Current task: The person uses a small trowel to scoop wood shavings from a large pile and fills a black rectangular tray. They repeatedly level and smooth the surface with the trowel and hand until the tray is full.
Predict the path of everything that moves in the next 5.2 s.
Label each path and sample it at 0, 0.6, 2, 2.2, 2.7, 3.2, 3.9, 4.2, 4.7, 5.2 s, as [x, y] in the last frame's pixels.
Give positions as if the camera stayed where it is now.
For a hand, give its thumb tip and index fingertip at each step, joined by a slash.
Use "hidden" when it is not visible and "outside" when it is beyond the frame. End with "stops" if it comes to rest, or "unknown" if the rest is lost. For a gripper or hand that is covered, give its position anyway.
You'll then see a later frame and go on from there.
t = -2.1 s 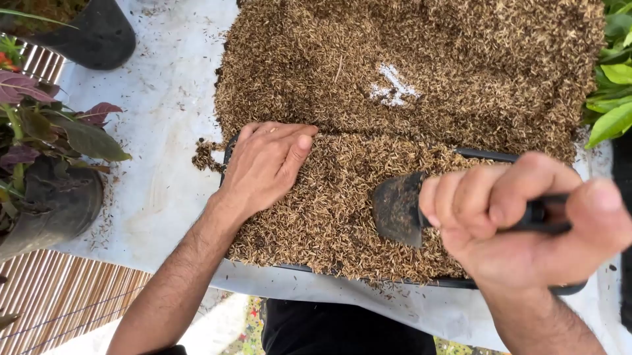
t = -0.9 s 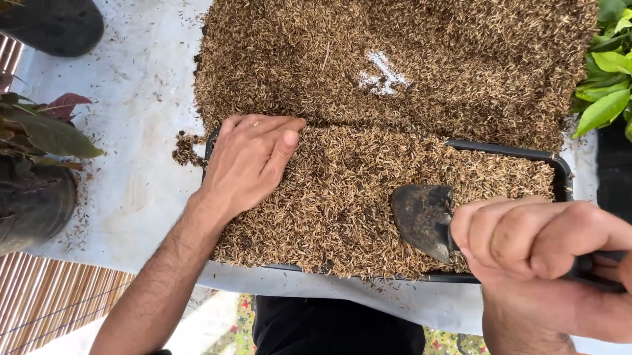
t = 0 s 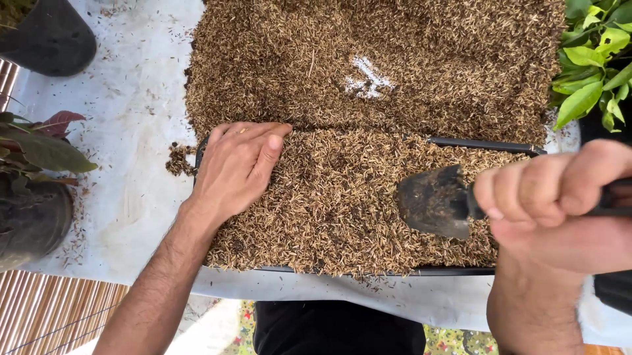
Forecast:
small black trowel: [456, 204] [465, 201] [360, 249] [383, 247] [371, 258] [429, 256] [428, 250] [450, 246] [406, 271] [432, 264]
right hand: [564, 201]/[579, 216] outside/[574, 223] [498, 278]/[463, 274] [511, 266]/[499, 272] [516, 300]/[473, 303] [532, 316]/[553, 318] [590, 295]/[530, 299] [539, 277]/[574, 285] [586, 317]/[514, 328] [590, 352]/[547, 326]

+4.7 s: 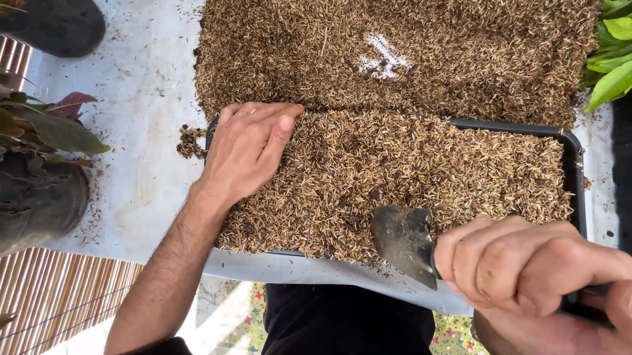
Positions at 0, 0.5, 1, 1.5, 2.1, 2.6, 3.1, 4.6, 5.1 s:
small black trowel: [423, 249] [449, 244] [490, 232] [530, 237] [575, 194] [525, 22] [509, 58] [382, 24] [462, 44]
left hand: [289, 124]/[300, 114] [289, 120]/[302, 110] [290, 120]/[303, 108] [291, 121]/[303, 111] [293, 123]/[304, 112] [310, 70]/[286, 98] [316, 46]/[304, 43] [327, 35]/outside [392, 43]/outside
right hand: [631, 297]/[538, 311] [629, 336]/[572, 310] [573, 294]/[629, 296] [581, 303]/outside outside outside [539, 32]/[564, 37] [393, 29]/[400, 41] [479, 48]/[477, 65]

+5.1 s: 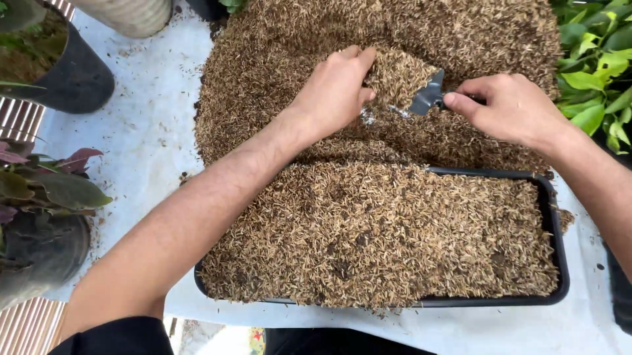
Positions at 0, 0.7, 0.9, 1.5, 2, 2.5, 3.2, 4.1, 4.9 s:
small black trowel: [434, 97] [486, 167] [490, 170] [502, 162] [515, 184] [515, 132] [416, 97] [393, 97] [498, 178]
left hand: [372, 97]/[376, 53] [410, 184]/[415, 144] [409, 193]/[415, 157] [407, 206]/[425, 173] [409, 235]/[431, 213] [406, 179]/[411, 153] [302, 111]/[302, 82] [340, 98]/[342, 69] [426, 186]/[437, 149]
right hand: [448, 101]/[450, 113] [504, 176]/[504, 170] [509, 180]/[509, 172] [527, 176]/[533, 155] [539, 196]/[551, 172] [552, 146]/[563, 136] [428, 103]/[439, 104] [415, 104]/[418, 119] [530, 190]/[528, 182]

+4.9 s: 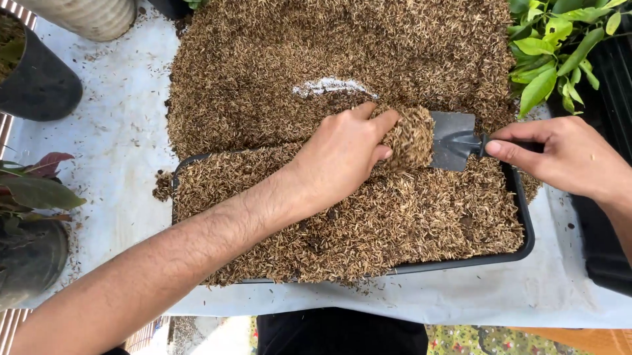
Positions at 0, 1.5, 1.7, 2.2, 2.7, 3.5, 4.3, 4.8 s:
small black trowel: [461, 142] [483, 139] [480, 136] [471, 162] [475, 173] [478, 108] [331, 94] [323, 95]
left hand: [388, 152]/[396, 115] [370, 207]/[409, 188] [370, 203]/[411, 183] [386, 190]/[383, 174] [366, 174]/[366, 158] [334, 120]/[335, 110] [282, 115]/[281, 91] [281, 101]/[286, 77]
right hand: [490, 149]/[489, 144] [511, 148]/[522, 122] [507, 145]/[516, 121] [493, 170]/[496, 146] [502, 182]/[503, 156] [507, 116]/[510, 101] [354, 96]/[361, 102] [341, 95]/[347, 106]

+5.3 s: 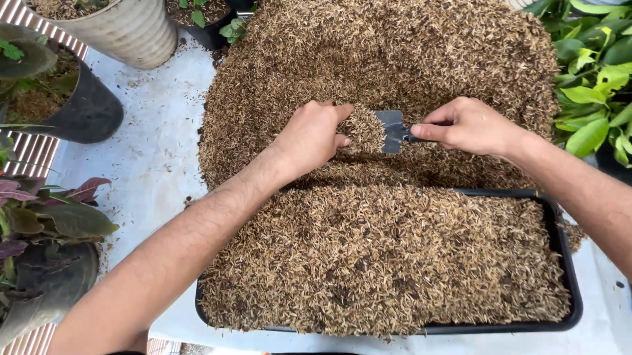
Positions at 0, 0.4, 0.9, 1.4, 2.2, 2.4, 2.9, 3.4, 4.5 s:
small black trowel: [397, 132] [462, 173] [505, 247] [512, 265] [512, 256] [513, 255] [511, 255] [484, 260] [439, 262]
black rectangular tray: [385, 261] [385, 261] [385, 261] [385, 261] [385, 261] [385, 261] [378, 261] [355, 260] [305, 250]
left hand: [344, 143]/[351, 111] [398, 189]/[407, 155] [417, 276]/[450, 234] [389, 290]/[452, 263] [215, 241]/[194, 212] [290, 222]/[288, 181] [378, 195]/[360, 211] [348, 199]/[333, 215] [337, 311]/[330, 254]
right hand: [423, 137]/[425, 145] [486, 177]/[489, 193] [537, 260]/[531, 241] [545, 281]/[535, 256] [540, 264]/[531, 246] [540, 262]/[531, 243] [541, 265]/[530, 243] [513, 270]/[504, 250] [464, 271]/[459, 252]

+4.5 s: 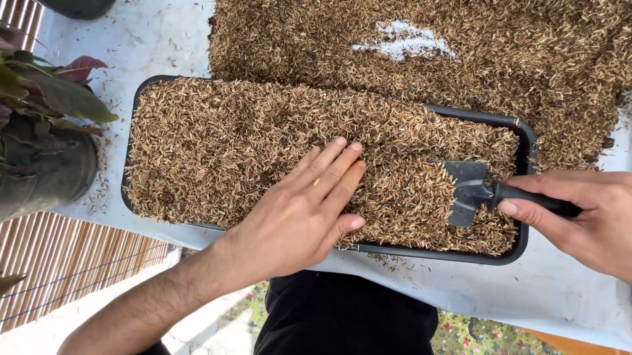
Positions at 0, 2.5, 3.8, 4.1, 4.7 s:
small black trowel: [476, 192] [504, 82] [512, 89] [437, 94] [474, 104]
left hand: [363, 224]/[363, 164] [325, 207]/[313, 144] [326, 198]/[315, 140] stops
right hand: [506, 203]/[501, 184] outside outside [606, 7]/[570, 66] outside/[612, 103]

